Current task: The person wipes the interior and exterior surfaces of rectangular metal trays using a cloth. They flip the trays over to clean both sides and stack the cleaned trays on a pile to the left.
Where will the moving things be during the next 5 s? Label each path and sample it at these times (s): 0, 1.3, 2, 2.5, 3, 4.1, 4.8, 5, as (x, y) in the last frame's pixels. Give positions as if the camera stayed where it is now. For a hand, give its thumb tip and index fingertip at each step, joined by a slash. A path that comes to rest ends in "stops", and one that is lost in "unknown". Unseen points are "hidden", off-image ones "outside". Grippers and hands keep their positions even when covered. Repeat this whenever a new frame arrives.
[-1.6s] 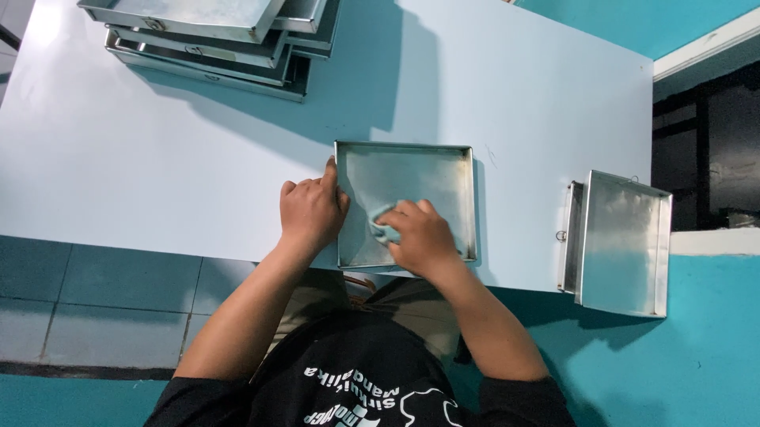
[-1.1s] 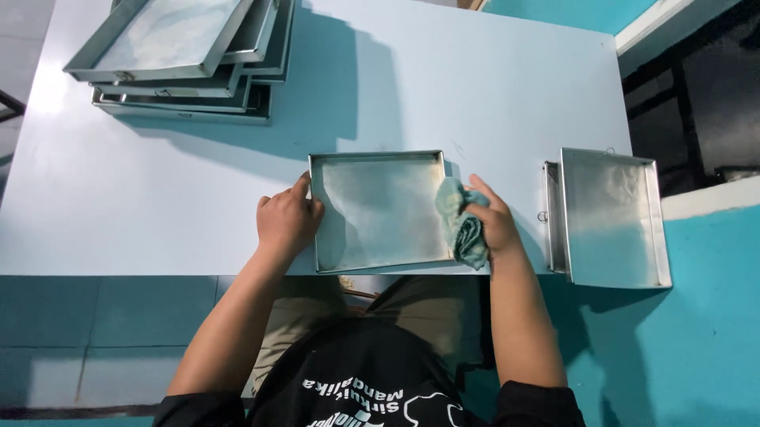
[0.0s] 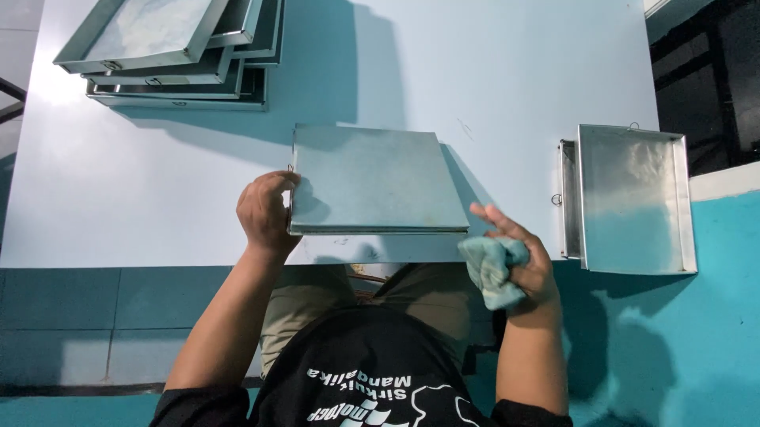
light green cloth: (494, 268) (432, 207) (446, 190) (358, 209) (397, 184) (392, 173) (374, 191) (422, 158)
left hand: (302, 185)/(293, 187) (335, 225)/(324, 192) stops
right hand: (493, 272)/(490, 205) (432, 223)/(421, 201) (444, 205)/(436, 187) (362, 227)/(344, 211) (392, 195)/(384, 178) (392, 189)/(379, 169) (377, 206)/(362, 191) (423, 169)/(415, 149)

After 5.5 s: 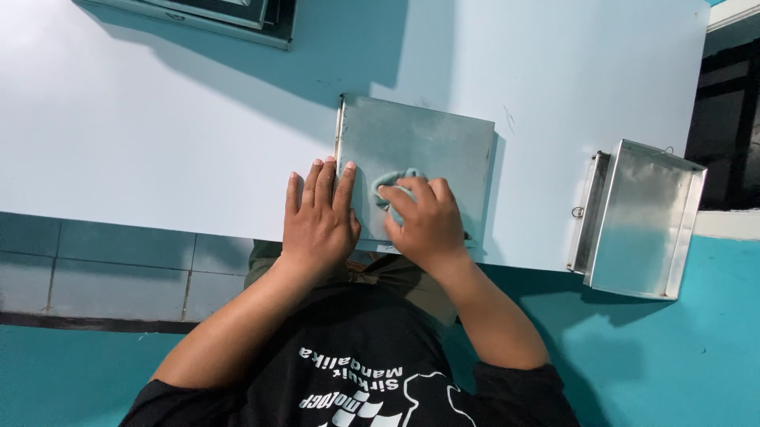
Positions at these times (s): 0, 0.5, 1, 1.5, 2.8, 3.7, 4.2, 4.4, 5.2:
light green cloth: (398, 190) (455, 167) (446, 162) (390, 170) (365, 156) (362, 198) (366, 202) (367, 204) (461, 226)
left hand: (351, 212)/(351, 167) (351, 212)/(351, 166) (349, 210)/(351, 166) (351, 213)/(346, 163) (351, 213)/(339, 164) (366, 243)/(336, 184) (338, 182)/(351, 158) (373, 154)/(377, 138) (372, 145)/(370, 133)
right hand: (398, 209)/(379, 191) (452, 178)/(449, 159) (442, 175)/(440, 154) (389, 190)/(379, 169) (365, 179)/(351, 159) (363, 227)/(348, 207) (360, 224)/(353, 216) (360, 226)/(357, 220) (463, 247)/(447, 240)

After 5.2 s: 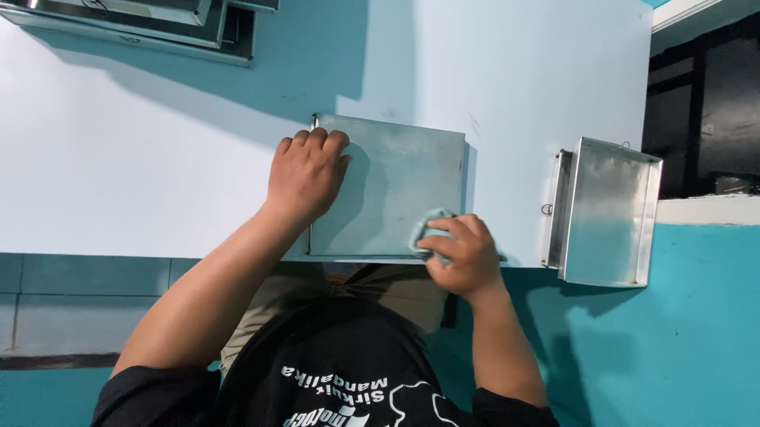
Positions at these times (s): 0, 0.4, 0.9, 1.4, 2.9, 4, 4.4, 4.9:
light green cloth: (435, 232) (351, 219) (435, 219) (398, 203) (453, 200) (454, 154) (455, 258) (441, 140)
left hand: (341, 159)/(338, 147) (337, 153)/(336, 146) (336, 153)/(338, 148) (335, 154)/(336, 146) (413, 266)/(415, 212) (408, 267)/(413, 214) (407, 254)/(413, 213) (405, 255)/(412, 214)
right hand: (438, 253)/(422, 247) (350, 244)/(333, 238) (440, 235)/(424, 232) (401, 219)/(387, 214) (440, 196)/(456, 179) (449, 132)/(461, 118) (452, 236)/(465, 223) (436, 140)/(441, 120)

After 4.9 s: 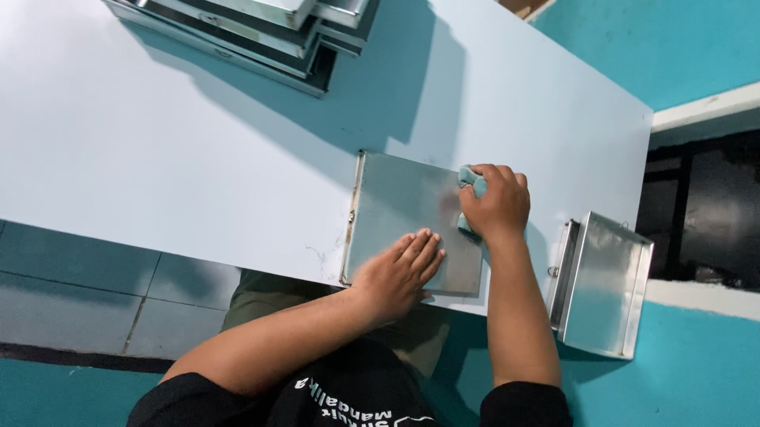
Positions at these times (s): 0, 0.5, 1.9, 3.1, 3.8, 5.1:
small rectangular metal tray: (417, 225) (417, 229) (419, 217) (428, 213) (417, 225) (456, 239)
light green cloth: (471, 192) (392, 180) (360, 199) (397, 239) (471, 214) (480, 259)
left hand: (430, 294)/(439, 256) (426, 296)/(439, 256) (418, 290)/(408, 286) (422, 286)/(419, 269) (429, 296)/(443, 255) (432, 281)/(429, 225)
right hand: (467, 191)/(474, 174) (362, 163)/(379, 145) (380, 229)/(356, 201) (340, 259)/(337, 263) (477, 217)/(469, 198) (471, 267)/(471, 245)

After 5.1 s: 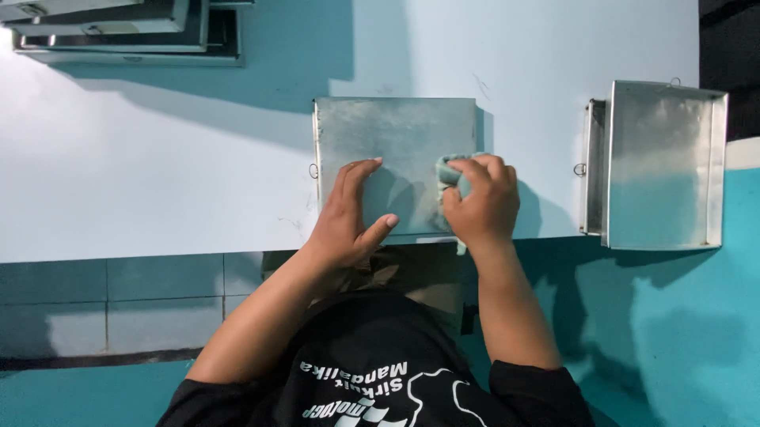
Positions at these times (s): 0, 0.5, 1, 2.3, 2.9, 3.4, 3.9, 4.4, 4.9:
small rectangular metal tray: (397, 167) (399, 168) (408, 170) (391, 173) (363, 172) (363, 172) (363, 167) (426, 141) (519, 126)
light green cloth: (452, 181) (456, 176) (368, 223) (394, 143) (498, 187) (506, 195) stops
left hand: (396, 219)/(378, 162) (353, 160)/(348, 154) (341, 157)/(350, 148) (337, 160)/(335, 148) (290, 155)/(269, 133) (282, 180)/(258, 153) (292, 177)/(285, 148) (352, 217)/(326, 192) (455, 220)/(469, 241)
right hand: (461, 193)/(452, 169) (459, 191)/(450, 176) (338, 244)/(336, 242) (384, 134)/(378, 120) (469, 194)/(490, 165) (449, 205)/(468, 174) (422, 201)/(444, 169) (460, 198)/(485, 154) (476, 257)/(501, 228)

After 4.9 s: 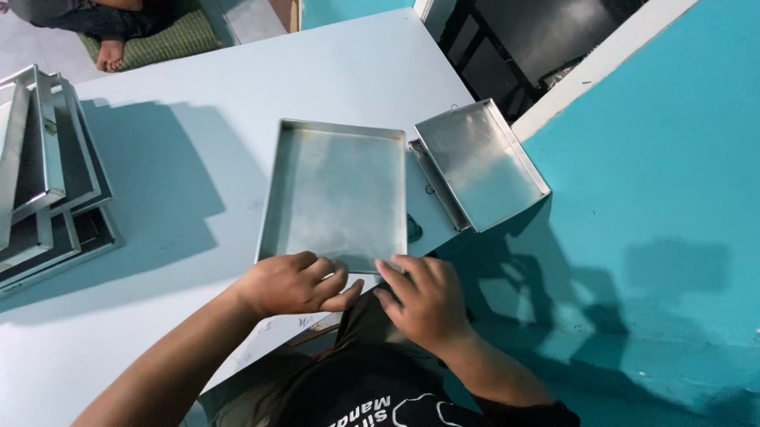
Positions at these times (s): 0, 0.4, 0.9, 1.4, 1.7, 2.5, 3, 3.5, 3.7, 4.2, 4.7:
small rectangular metal tray: (336, 196) (384, 190) (482, 158) (484, 165) (484, 162) (480, 169) stops
light green cloth: (413, 229) (413, 229) (413, 229) (413, 229) (413, 229) (413, 229) (413, 229) (413, 229) (413, 229) (382, 211) (388, 221)
larger smudged metal tray: (7, 154) (7, 154) (7, 154) (7, 154) (7, 154) (7, 154) outside outside outside (284, 248) (269, 261)
left hand: (338, 276)/(353, 286) (374, 278)/(379, 284) (327, 326)/(323, 308) (266, 313)/(236, 299) (270, 314)/(240, 298) (250, 309)/(224, 297) outside/(11, 246) outside/(21, 291) (77, 306)/(111, 325) (224, 335)/(226, 353) (218, 332)/(184, 340)
right hand: (378, 293)/(376, 264) (393, 271)/(399, 285) (456, 215)/(458, 216) (458, 203)/(461, 211) (457, 201)/(460, 204) (398, 234)/(410, 208) (359, 264)/(371, 223) (359, 263)/(371, 224) (358, 260)/(370, 225) (373, 274)/(376, 223) (397, 237)/(396, 216)

